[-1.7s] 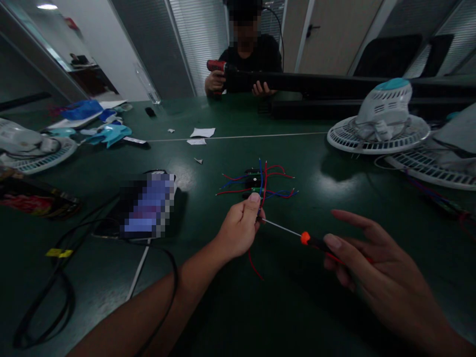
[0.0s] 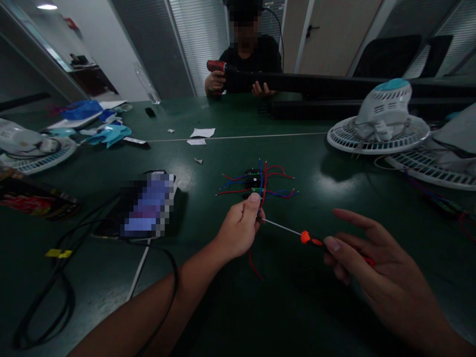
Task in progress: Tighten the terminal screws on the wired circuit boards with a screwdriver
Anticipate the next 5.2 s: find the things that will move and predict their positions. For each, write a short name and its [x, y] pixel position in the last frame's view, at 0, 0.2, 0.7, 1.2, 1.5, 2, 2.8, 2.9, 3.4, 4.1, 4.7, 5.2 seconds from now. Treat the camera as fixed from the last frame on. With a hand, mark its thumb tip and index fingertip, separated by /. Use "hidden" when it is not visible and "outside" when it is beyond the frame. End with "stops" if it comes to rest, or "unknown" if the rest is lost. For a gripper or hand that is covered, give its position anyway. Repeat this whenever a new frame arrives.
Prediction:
right hand: [324, 236]/[327, 215] [333, 229]/[325, 214] [325, 234]/[326, 215] [332, 228]/[322, 216] [326, 230]/[322, 216] [324, 233]/[324, 215] [321, 233]/[324, 214] [324, 235]/[326, 214] [326, 230]/[316, 220] [323, 235]/[325, 219] [323, 233]/[318, 221] [323, 232]/[321, 218]

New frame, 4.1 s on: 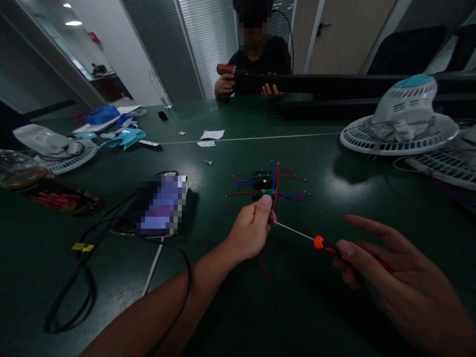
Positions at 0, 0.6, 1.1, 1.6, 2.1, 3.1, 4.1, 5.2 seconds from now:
right hand: [338, 240]/[339, 223] [338, 237]/[331, 225] [338, 236]/[334, 222] [335, 239]/[332, 223] [343, 234]/[333, 221] [341, 233]/[332, 222] [337, 233]/[327, 226] [331, 241]/[326, 221]

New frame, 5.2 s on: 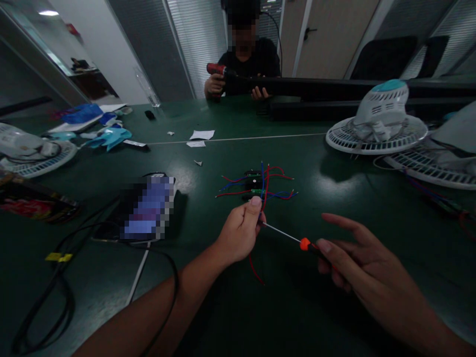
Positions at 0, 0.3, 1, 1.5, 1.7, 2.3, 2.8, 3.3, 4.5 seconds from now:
right hand: [317, 238]/[313, 219] [318, 238]/[315, 221] [314, 237]/[312, 223] [315, 236]/[308, 225] [316, 236]/[310, 222] [320, 237]/[311, 225] [318, 237]/[315, 222] [317, 238]/[310, 252] [318, 236]/[316, 221]

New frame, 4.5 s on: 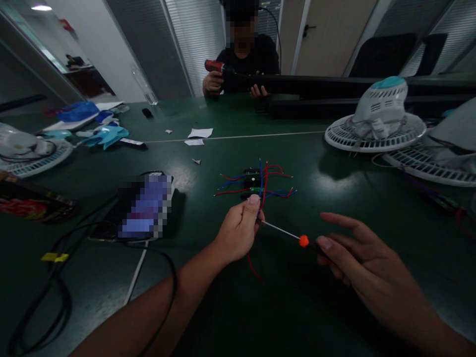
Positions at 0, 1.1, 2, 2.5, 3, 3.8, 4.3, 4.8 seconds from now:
right hand: [317, 234]/[315, 219] [322, 231]/[318, 217] [327, 234]/[327, 214] [331, 226]/[324, 213] [330, 232]/[330, 212] [328, 231]/[329, 214] [337, 226]/[322, 218] [331, 236]/[330, 214]

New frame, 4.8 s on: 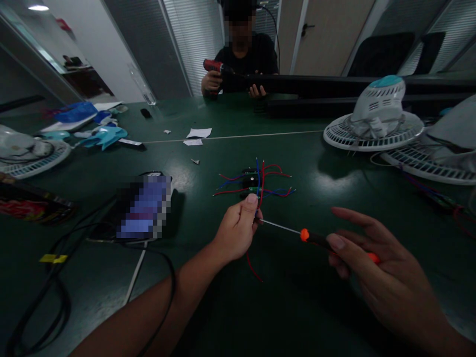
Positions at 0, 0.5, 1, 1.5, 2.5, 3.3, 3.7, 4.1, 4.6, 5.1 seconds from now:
right hand: [329, 235]/[329, 213] [330, 229]/[324, 215] [334, 229]/[323, 215] [330, 232]/[324, 217] [327, 233]/[325, 217] [341, 225]/[322, 216] [326, 231]/[324, 215] [335, 238]/[330, 217] [331, 233]/[323, 218] [337, 235]/[327, 217]

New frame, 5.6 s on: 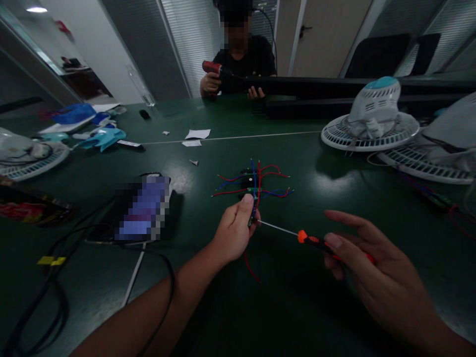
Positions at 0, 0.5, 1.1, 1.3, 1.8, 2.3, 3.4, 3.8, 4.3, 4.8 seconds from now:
right hand: [324, 233]/[321, 217] [339, 230]/[319, 219] [326, 234]/[323, 217] [327, 236]/[325, 217] [327, 233]/[323, 216] [338, 230]/[323, 216] [336, 229]/[322, 217] [325, 234]/[321, 216] [336, 229]/[321, 218] [327, 236]/[325, 216]

